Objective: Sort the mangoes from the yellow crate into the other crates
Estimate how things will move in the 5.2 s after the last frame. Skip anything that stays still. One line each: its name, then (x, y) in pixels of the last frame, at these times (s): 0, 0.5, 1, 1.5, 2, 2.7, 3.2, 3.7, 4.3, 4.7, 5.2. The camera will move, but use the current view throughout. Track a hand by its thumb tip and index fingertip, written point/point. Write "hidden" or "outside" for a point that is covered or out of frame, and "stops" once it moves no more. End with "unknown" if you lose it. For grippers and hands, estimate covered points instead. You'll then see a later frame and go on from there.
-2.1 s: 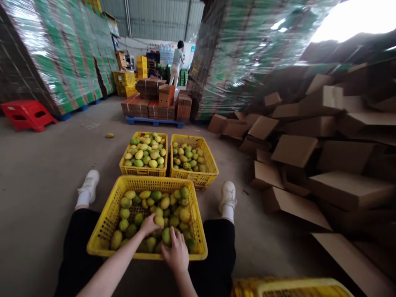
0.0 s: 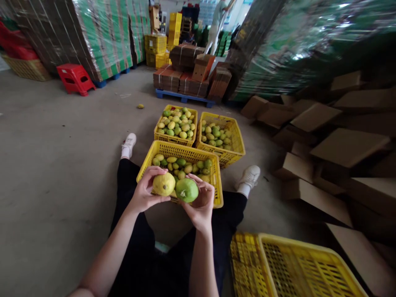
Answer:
large yellow mango: (163, 184) (159, 186) (151, 186) (154, 186) (151, 184) (153, 187) (158, 192) (162, 197) (188, 187) (188, 193) (189, 196)
green mango: (187, 190) (177, 194) (181, 198) (181, 197) (180, 195) (182, 192) (178, 186) (172, 183) (160, 180) stops
left hand: (170, 200)/(164, 175) (154, 176)/(162, 181) (143, 176)/(155, 175) (149, 179)/(154, 176) (146, 178)/(151, 174) (146, 180)/(155, 176) (153, 181)/(163, 181) (156, 180)/(167, 174) (155, 173)/(161, 172) (157, 173)/(163, 174) (154, 174)/(164, 170)
right hand: (179, 197)/(197, 188) (177, 194)/(184, 188) (190, 190)/(180, 186) (187, 183)/(181, 185) (187, 185)/(183, 186) (192, 185)/(183, 182) (183, 182)/(182, 176) (150, 205)/(168, 186) (183, 195)/(192, 184) (192, 195)/(187, 184) (198, 186)/(185, 182)

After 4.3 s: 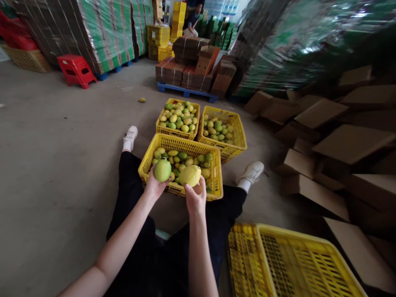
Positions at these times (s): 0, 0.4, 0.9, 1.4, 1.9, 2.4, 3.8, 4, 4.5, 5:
large yellow mango: (189, 176) (189, 181) (190, 185) (190, 174) (186, 174) (189, 178) (183, 198) (195, 208) (227, 151) (243, 146)
green mango: (162, 170) (163, 171) (163, 171) (163, 166) (162, 167) (163, 169) (160, 198) (160, 203) (161, 170) (168, 144)
left hand: (157, 163)/(163, 162) (159, 162)/(165, 164) (156, 164)/(166, 161) (157, 160)/(171, 165) (166, 178)/(157, 159) (162, 177)/(158, 160) (155, 190)/(168, 192) (157, 192)/(170, 193) (161, 163)/(166, 167) (177, 137)/(174, 138)
right hand: (185, 183)/(193, 173) (194, 183)/(189, 173) (200, 175)/(187, 171) (201, 172)/(187, 169) (179, 183)/(194, 167) (198, 179)/(191, 172) (189, 191)/(182, 190) (201, 198)/(191, 196) (233, 141)/(222, 144) (249, 139)/(241, 141)

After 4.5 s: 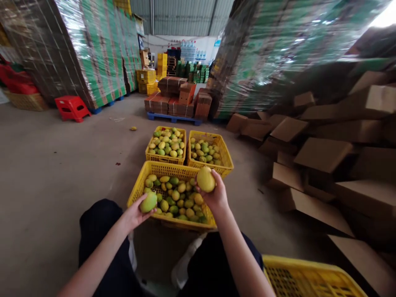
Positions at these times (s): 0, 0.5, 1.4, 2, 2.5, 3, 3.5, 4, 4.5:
large yellow mango: (206, 179) (223, 170) (218, 170) hidden hidden hidden hidden hidden hidden
green mango: (148, 202) (157, 172) hidden hidden hidden hidden hidden hidden hidden
oblong yellow-green mango: hidden hidden hidden hidden hidden hidden hidden (183, 177) (192, 176)
left hand: (148, 195)/(154, 198) (164, 164)/(163, 165) (176, 141)/(175, 139) (170, 215)/(166, 215) (169, 219)/(162, 220) (167, 205)/(163, 203) (175, 206)/(169, 202) (173, 185)/(174, 190) (165, 213)/(170, 206)
right hand: (210, 169)/(201, 172) (227, 163)/(221, 165) (220, 163)/(215, 167) unknown

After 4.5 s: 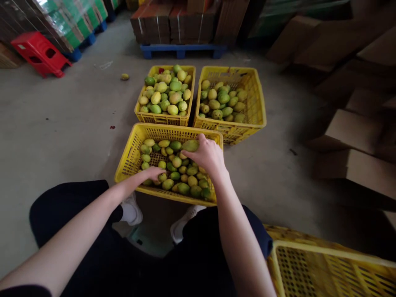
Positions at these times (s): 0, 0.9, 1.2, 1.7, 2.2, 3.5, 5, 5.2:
oblong yellow-green mango: (191, 146) (179, 141) (173, 132) (173, 129) (164, 122) (134, 129) (143, 136) (140, 138)
small pale yellow mango: (162, 177) (148, 136) (151, 129) (155, 128) (144, 121) (140, 141) (168, 137) (167, 138)
left hand: (162, 184)/(169, 176) (146, 152)/(156, 124) (146, 129)/(161, 126) (145, 114)/(160, 126) (150, 133)/(141, 112) (127, 122)/(134, 118) (139, 128)/(140, 124) (134, 126)/(137, 122)
right hand: (183, 152)/(194, 142) (193, 126)/(184, 130) (186, 119)/(172, 118) (183, 116)/(167, 125) (153, 130)/(173, 113) (129, 145)/(145, 135) (174, 127)/(171, 129) (175, 125)/(170, 128)

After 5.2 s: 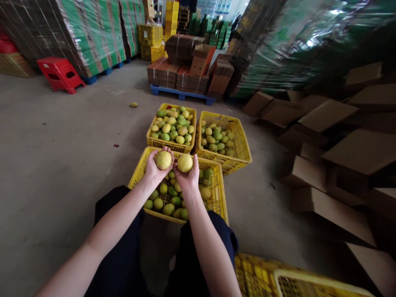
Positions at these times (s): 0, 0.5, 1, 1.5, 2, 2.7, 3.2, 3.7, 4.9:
oblong yellow-green mango: (163, 160) (160, 168) (160, 175) (160, 175) (165, 178) (163, 180) (163, 180) (162, 178) (190, 168)
small pale yellow mango: (185, 163) (190, 171) (208, 179) (213, 181) (205, 185) (191, 187) (189, 188) (189, 187) (175, 153)
left hand: (160, 150)/(163, 146) (157, 153)/(160, 152) (154, 150)/(159, 160) (164, 159)/(163, 158) (167, 163)/(169, 159) (158, 151)/(164, 169) (162, 158)/(162, 168) (162, 160)/(160, 166) (166, 147)/(179, 144)
right hand: (193, 153)/(188, 155) (197, 159)/(193, 162) (219, 169)/(211, 167) (224, 169)/(216, 166) (216, 171)/(207, 168) (198, 166)/(186, 171) (195, 170)/(187, 169) (200, 167)/(188, 169) (192, 169)/(191, 163)

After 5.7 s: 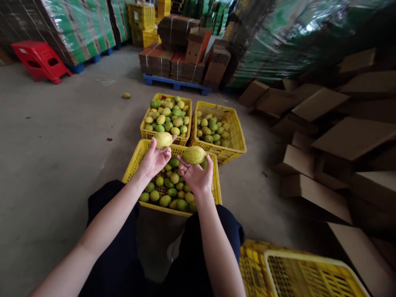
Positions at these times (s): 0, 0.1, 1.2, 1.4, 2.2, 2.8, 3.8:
oblong yellow-green mango: (194, 155) (198, 155) (193, 167) (195, 168) (197, 179) (187, 182) (190, 166)
small pale yellow mango: (163, 140) (161, 140) (170, 158) (170, 162) (163, 175) (171, 178) (165, 158)
left hand: (155, 136)/(168, 131) (153, 135)/(167, 132) (173, 175)/(169, 139) (176, 177)/(169, 143) (164, 152)/(168, 163) (173, 163)/(177, 170) (161, 151)/(167, 153)
right hand: (206, 153)/(188, 154) (210, 154)/(191, 155) (187, 187)/(198, 149) (197, 178)/(191, 156) (215, 163)/(197, 167) (194, 167)/(186, 170) (198, 159)/(192, 159)

